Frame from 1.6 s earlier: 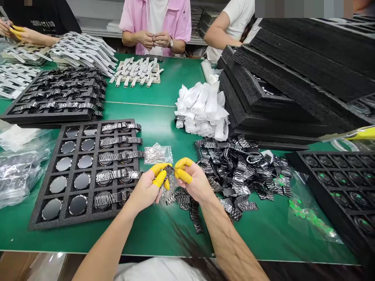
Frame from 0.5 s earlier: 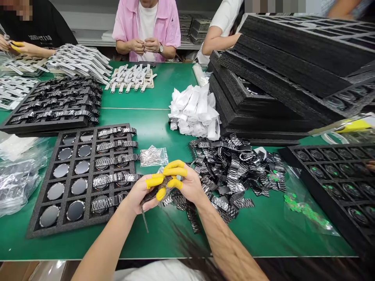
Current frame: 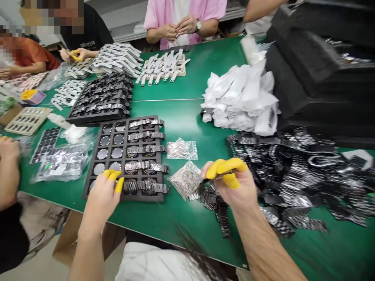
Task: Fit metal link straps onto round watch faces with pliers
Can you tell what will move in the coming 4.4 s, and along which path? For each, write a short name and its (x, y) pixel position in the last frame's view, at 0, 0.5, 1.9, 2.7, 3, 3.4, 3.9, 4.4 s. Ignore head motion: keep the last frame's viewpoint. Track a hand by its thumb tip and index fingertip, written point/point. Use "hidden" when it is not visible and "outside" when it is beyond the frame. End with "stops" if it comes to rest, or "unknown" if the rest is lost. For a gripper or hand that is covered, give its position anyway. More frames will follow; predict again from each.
black metal link strap: (216, 176) (206, 187) (189, 190) (186, 194) (185, 194) (159, 172) (172, 166) (170, 163)
round black watch face: (110, 187) (109, 187) (179, 172) (178, 173) (178, 172) (140, 147) (165, 158) (161, 156)
left hand: (123, 182)/(124, 174) (110, 187)/(112, 185) (169, 172)/(189, 164) (181, 175)/(191, 167) (181, 176)/(189, 165) (148, 149)/(141, 145) (176, 158)/(174, 156) (175, 158)/(173, 162)
right hand: (225, 175)/(219, 175) (212, 178)/(205, 181) (177, 178)/(184, 188) (180, 171)/(184, 179) (184, 169)/(183, 177) (166, 192)/(168, 194) (193, 162)/(197, 160) (200, 161)/(198, 163)

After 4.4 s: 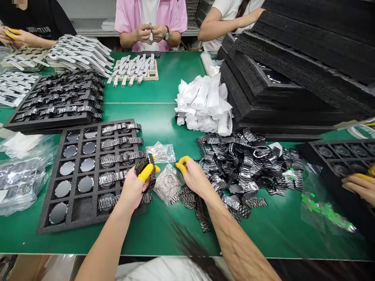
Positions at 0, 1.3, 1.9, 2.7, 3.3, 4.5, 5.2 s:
black metal link strap: (151, 172) (168, 181) (167, 188) (167, 194) (170, 193) (105, 203) (89, 205)
round black watch face: (142, 166) (160, 185) (159, 179) (159, 178) (159, 187) (88, 208) (86, 208)
left hand: (156, 165)/(153, 169) (173, 186)/(175, 178) (148, 182)/(167, 169) (161, 185)/(172, 169) (159, 178)/(164, 171) (90, 212)/(92, 197) (94, 212)/(97, 192)
right hand: (178, 164)/(177, 166) (176, 181)/(173, 175) (160, 184)/(167, 194) (165, 176)/(166, 185) (168, 184)/(168, 188) (191, 161)/(196, 157) unknown

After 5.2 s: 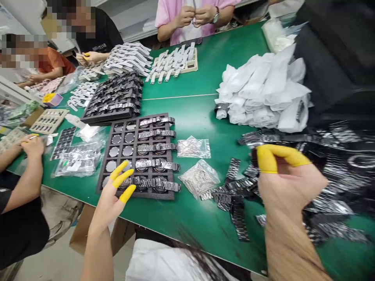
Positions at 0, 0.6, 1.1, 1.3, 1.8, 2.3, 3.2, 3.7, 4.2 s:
black metal link strap: hidden (184, 168) (185, 160) (185, 160) (192, 176) (191, 179) (194, 189) (214, 185) (212, 175)
left hand: (132, 184)/(135, 170) (188, 159)/(193, 160) (188, 158)/(190, 162) (187, 158)/(190, 162) (199, 162)/(200, 165) (199, 163)/(204, 164) (200, 184)/(214, 193) unknown

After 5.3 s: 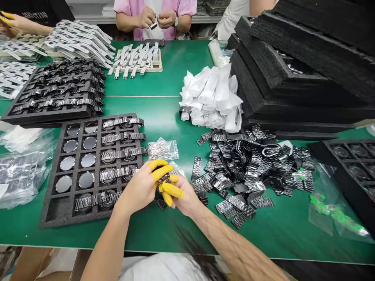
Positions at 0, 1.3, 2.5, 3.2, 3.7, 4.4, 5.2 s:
black metal link strap: (162, 197) (158, 177) (146, 170) (168, 167) (171, 166) (173, 176) (168, 186)
round black watch face: (161, 178) (144, 175) (131, 161) (159, 172) (165, 177) stops
left hand: (152, 180)/(173, 168) (150, 171)/(146, 167) (146, 160)/(144, 160) (172, 176)/(167, 162) (159, 181)/(169, 161) (180, 185)/(178, 171) (153, 181)/(173, 166)
right hand: (163, 184)/(162, 192) (163, 193)/(154, 181) (177, 175)/(177, 178) (169, 182)/(175, 185) (185, 163)/(185, 170) (186, 165)/(184, 166) (161, 188)/(163, 192)

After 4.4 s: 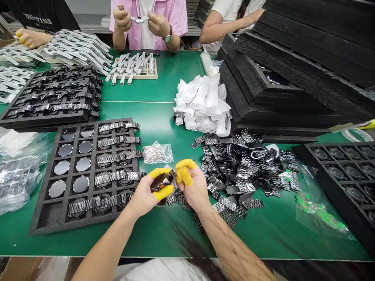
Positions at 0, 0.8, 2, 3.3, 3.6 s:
black metal link strap: (167, 179) (163, 189) (165, 198) (147, 180) (139, 200)
round black watch face: (158, 182) (157, 179) (158, 178) (140, 182) (131, 192)
left hand: (174, 188)/(172, 174) (148, 184)/(167, 169) (162, 186)/(173, 175) (142, 192)/(140, 179) (135, 187)/(133, 168)
right hand: (179, 168)/(177, 168) (155, 190)/(157, 195) (162, 181)/(165, 185) (167, 188)/(161, 188) (152, 209)/(152, 205)

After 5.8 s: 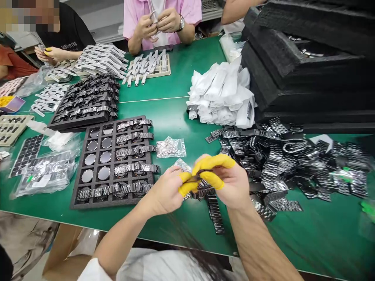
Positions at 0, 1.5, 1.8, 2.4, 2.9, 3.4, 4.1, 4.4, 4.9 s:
black metal link strap: (198, 176) (163, 169) (173, 178) (170, 180) (167, 184) (203, 175) (183, 194) (181, 189) (178, 185)
round black watch face: (104, 173) (104, 173) (104, 173) (104, 173) (104, 173) (103, 174) (120, 159) (169, 166) (167, 169)
left hand: (197, 185)/(200, 182) (168, 157)/(168, 161) (180, 166)/(180, 174) (176, 166)/(176, 178) (179, 171)/(183, 186) (103, 178)/(105, 174) (129, 157)/(125, 156) (167, 170)/(178, 158) (161, 173)/(177, 160)
right hand: (205, 171)/(202, 168) (185, 163)/(183, 164) (193, 165)/(191, 163) (181, 169)/(180, 160) (181, 179)/(175, 175) (208, 169)/(205, 171) (177, 167)/(178, 175) (173, 170)/(172, 177) (170, 173)/(172, 182)

